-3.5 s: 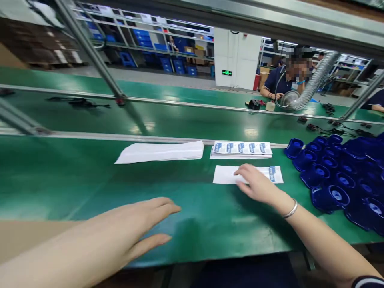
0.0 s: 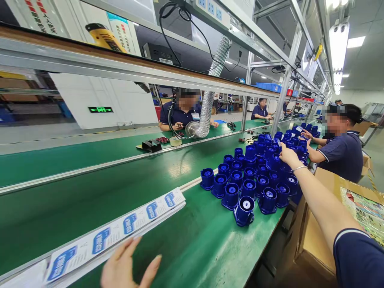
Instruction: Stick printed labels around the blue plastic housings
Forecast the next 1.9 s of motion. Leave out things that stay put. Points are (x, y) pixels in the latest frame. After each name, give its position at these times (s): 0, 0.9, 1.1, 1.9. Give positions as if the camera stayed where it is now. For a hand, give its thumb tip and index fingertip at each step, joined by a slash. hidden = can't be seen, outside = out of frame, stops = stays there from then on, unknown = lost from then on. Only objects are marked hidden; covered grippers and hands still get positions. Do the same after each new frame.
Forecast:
blue and white printed label: (280, 143) (265, 121) (207, 151) (169, 183)
blue plastic housing: hidden (261, 155) (215, 200) (194, 225)
right hand: (277, 153)/(280, 149) (269, 148)/(269, 127) (226, 177)/(214, 155) (196, 198)/(175, 183)

